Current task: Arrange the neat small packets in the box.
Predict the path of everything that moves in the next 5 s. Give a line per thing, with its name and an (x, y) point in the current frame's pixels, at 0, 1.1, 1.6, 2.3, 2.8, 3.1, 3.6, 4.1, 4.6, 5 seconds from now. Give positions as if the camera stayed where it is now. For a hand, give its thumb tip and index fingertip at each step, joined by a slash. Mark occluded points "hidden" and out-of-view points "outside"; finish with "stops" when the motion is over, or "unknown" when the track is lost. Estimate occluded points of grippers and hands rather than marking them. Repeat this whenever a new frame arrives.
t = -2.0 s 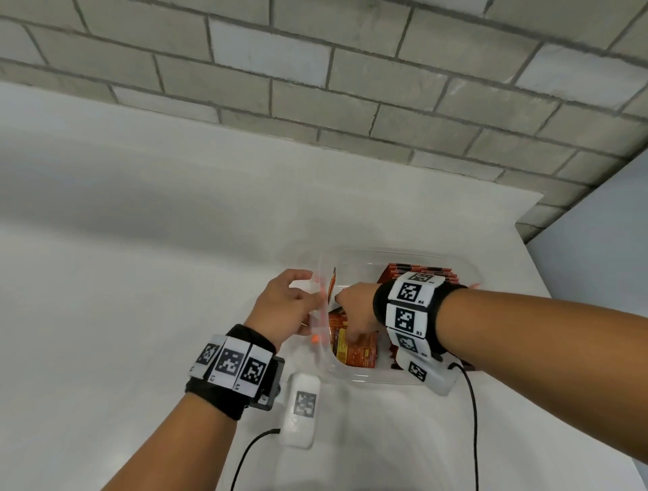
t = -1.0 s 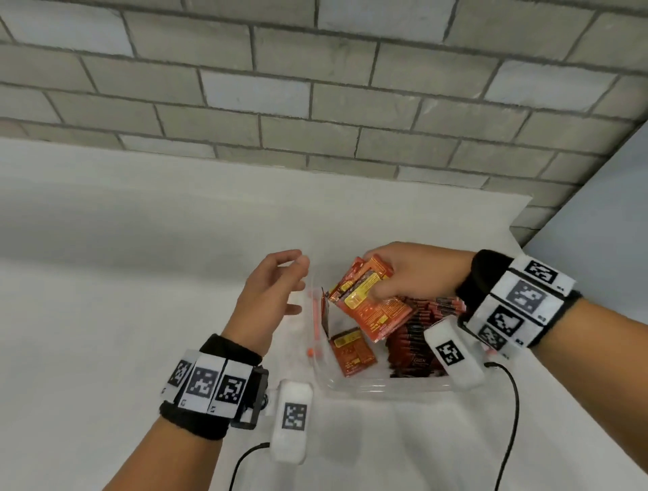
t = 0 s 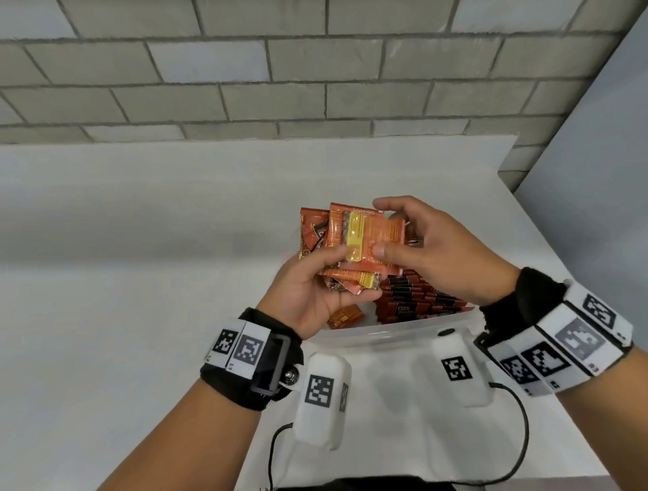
bunch of orange coffee packets: (350, 246) (374, 226) (370, 223) (368, 224) (372, 234) (378, 216) (362, 210) (366, 224) (358, 224) (338, 235)
left hand: (347, 249)/(364, 235) (366, 233)/(365, 220) (354, 236)/(354, 220) (358, 232)/(362, 217) (358, 223)/(370, 229) (343, 210)/(365, 211) (379, 188)/(393, 191) (384, 217)/(389, 209) (367, 217)/(377, 200) (333, 196)/(358, 204)
right hand: (371, 245)/(368, 202) (407, 219)/(400, 207) (408, 216)/(400, 201) (397, 224)/(390, 210) (399, 233)/(386, 219) (403, 215)/(393, 201) (371, 210)/(353, 198) (352, 269)/(340, 152) (353, 234)/(358, 158) (383, 201)/(391, 194)

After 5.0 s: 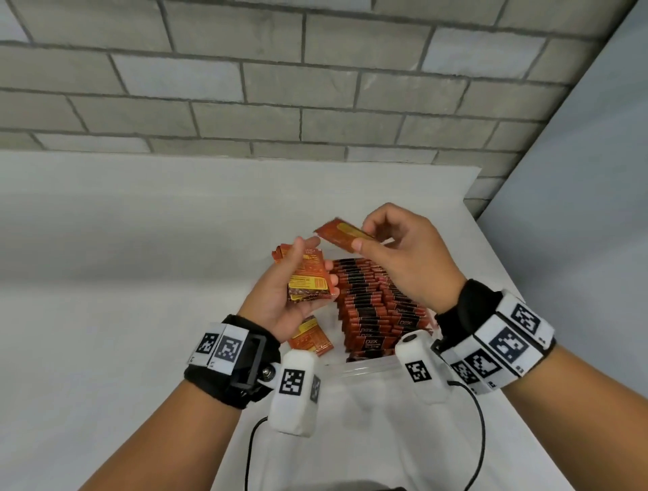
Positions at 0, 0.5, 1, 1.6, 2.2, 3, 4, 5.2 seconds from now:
bunch of orange coffee packets: (306, 273) (290, 270) (277, 281) (275, 281) (259, 279) (282, 291) (296, 280) (271, 277)
orange and black coffee packet: (342, 235) (330, 271) (364, 330) (363, 353) hidden hidden hidden hidden
orange and black coffee packet: hidden hidden hidden hidden hidden (338, 267) (325, 263) (373, 343)
left hand: (302, 235)/(328, 240) (320, 268)/(321, 228) (292, 261)/(292, 246) (289, 262)/(292, 247) (270, 256)/(274, 242) (306, 280)/(310, 247) (323, 268)/(323, 233) (290, 264)/(290, 241)
right hand: (352, 242)/(360, 236) (344, 259)/(344, 232) (370, 317)/(361, 314) (366, 347)/(368, 351) (309, 375)/(308, 354) (339, 263)/(344, 256) (331, 267)/(318, 225) (378, 334)/(374, 339)

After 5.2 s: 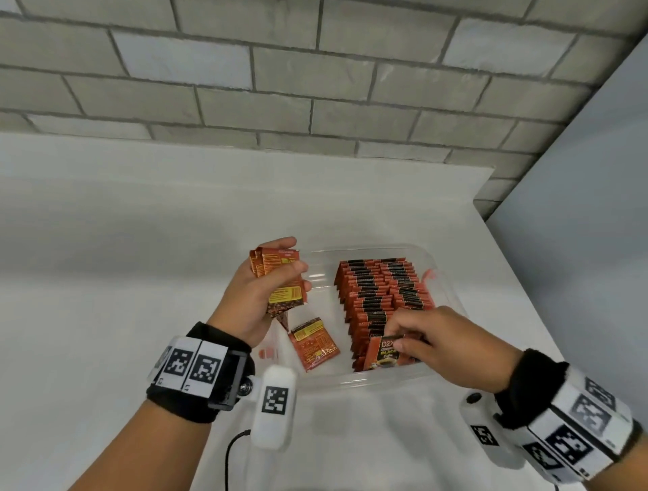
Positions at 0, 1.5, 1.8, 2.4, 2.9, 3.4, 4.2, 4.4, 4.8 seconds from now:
bunch of orange coffee packets: (280, 279) (322, 300) (302, 285) (311, 291) (285, 283) (287, 291) (307, 293) (315, 298) (313, 306)
orange and black coffee packet: hidden (353, 263) (342, 283) (358, 285) (383, 331) (373, 362) hidden hidden hidden
left hand: (302, 267)/(301, 241) (328, 256)/(356, 257) (327, 274)/(337, 244) (339, 293)/(344, 247) (301, 267)/(302, 242) (306, 273)/(308, 251) (320, 286)/(327, 255) (334, 290)/(337, 258) (308, 252)/(339, 265)
right hand: (391, 343)/(388, 349) (368, 267)/(370, 261) (356, 306)/(347, 290) (368, 263)/(352, 236) (389, 312)/(372, 307) (372, 353)/(361, 349) (387, 362)/(388, 363) (368, 323)/(365, 309) (357, 286)/(358, 277)

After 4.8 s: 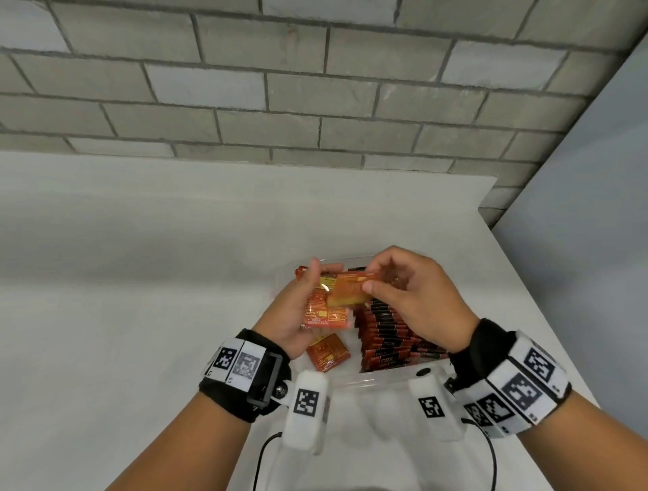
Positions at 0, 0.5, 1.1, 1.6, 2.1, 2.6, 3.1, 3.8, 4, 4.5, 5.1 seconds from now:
bunch of orange coffee packets: (322, 304) (310, 284) (304, 288) (302, 291) (303, 288) (310, 292) (346, 302) (360, 298) (343, 305) (353, 322) (362, 327)
orange and black coffee packet: (351, 289) (351, 287) (386, 318) (383, 361) hidden hidden hidden hidden hidden hidden hidden
orange and black coffee packet: hidden hidden hidden hidden hidden hidden (385, 289) (413, 301) (437, 331) (436, 351) hidden
left hand: (317, 254)/(346, 266) (340, 280)/(336, 246) (319, 271)/(319, 249) (315, 274)/(318, 252) (316, 271)/(317, 253) (315, 280)/(329, 259) (353, 265)/(370, 269) (388, 283)/(384, 267) (353, 293)/(359, 282) (366, 308)/(376, 298) (374, 312)/(384, 297)
right hand: (363, 285)/(363, 275) (368, 290)/(368, 275) (395, 305)/(383, 301) (379, 348)/(362, 348) (389, 353)/(389, 359) (391, 334)/(398, 331) (394, 285)/(400, 278) (423, 291)/(406, 272) (447, 316)/(438, 321) (445, 342)/(433, 351) (439, 347)/(432, 344)

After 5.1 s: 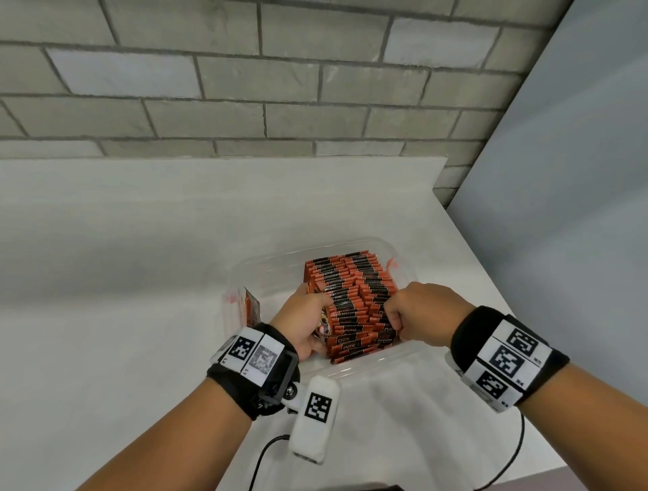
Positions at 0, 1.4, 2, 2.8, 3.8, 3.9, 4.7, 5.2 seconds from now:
bunch of orange coffee packets: (322, 320) (320, 320) (321, 322) (316, 323) (306, 303) (308, 294) (310, 297) (305, 282)
left hand: (332, 303)/(342, 287) (330, 303)/(337, 287) (331, 301)/(339, 287) (326, 305)/(337, 297) (314, 293)/(326, 292) (316, 285)/(324, 284) (313, 286)/(323, 284) (309, 275)/(316, 272)
right hand: (399, 330)/(392, 328) (391, 326)/(383, 316) (370, 321)/(366, 319) (357, 318)/(358, 323) (357, 293)/(344, 297) (356, 291)/(355, 302) (341, 301)/(350, 312) (340, 276)/(340, 287)

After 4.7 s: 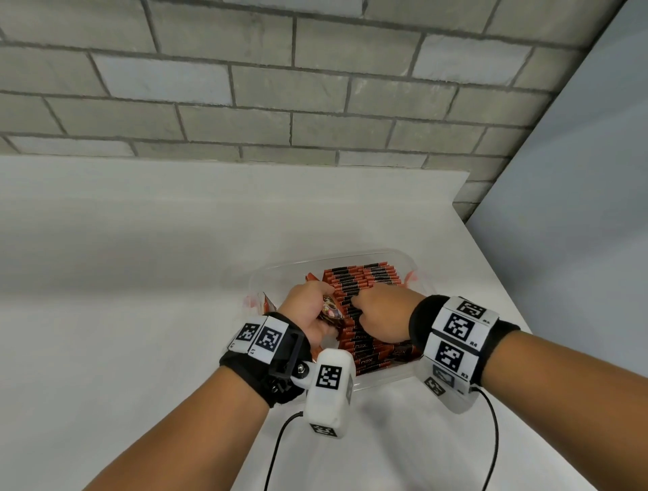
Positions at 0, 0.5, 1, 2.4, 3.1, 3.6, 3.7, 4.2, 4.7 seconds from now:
bunch of orange coffee packets: (329, 307) (325, 291) (322, 290) (323, 308) (321, 316) stops
orange and black coffee packet: hidden hidden hidden (420, 342) (419, 348) (419, 351) (419, 351) (412, 355) hidden
left hand: (332, 295)/(342, 295) (329, 284)/(337, 282) (326, 278)/(333, 275) (336, 282)/(346, 279) (335, 291)/(346, 287) stops
right hand: (360, 313)/(369, 325) (360, 288)/(358, 298) (351, 285)/(347, 290) (425, 329)/(412, 339) (429, 337)/(426, 351) (425, 334)/(402, 352) (423, 330)/(398, 348) (418, 330)/(411, 344) (414, 336)/(414, 351)

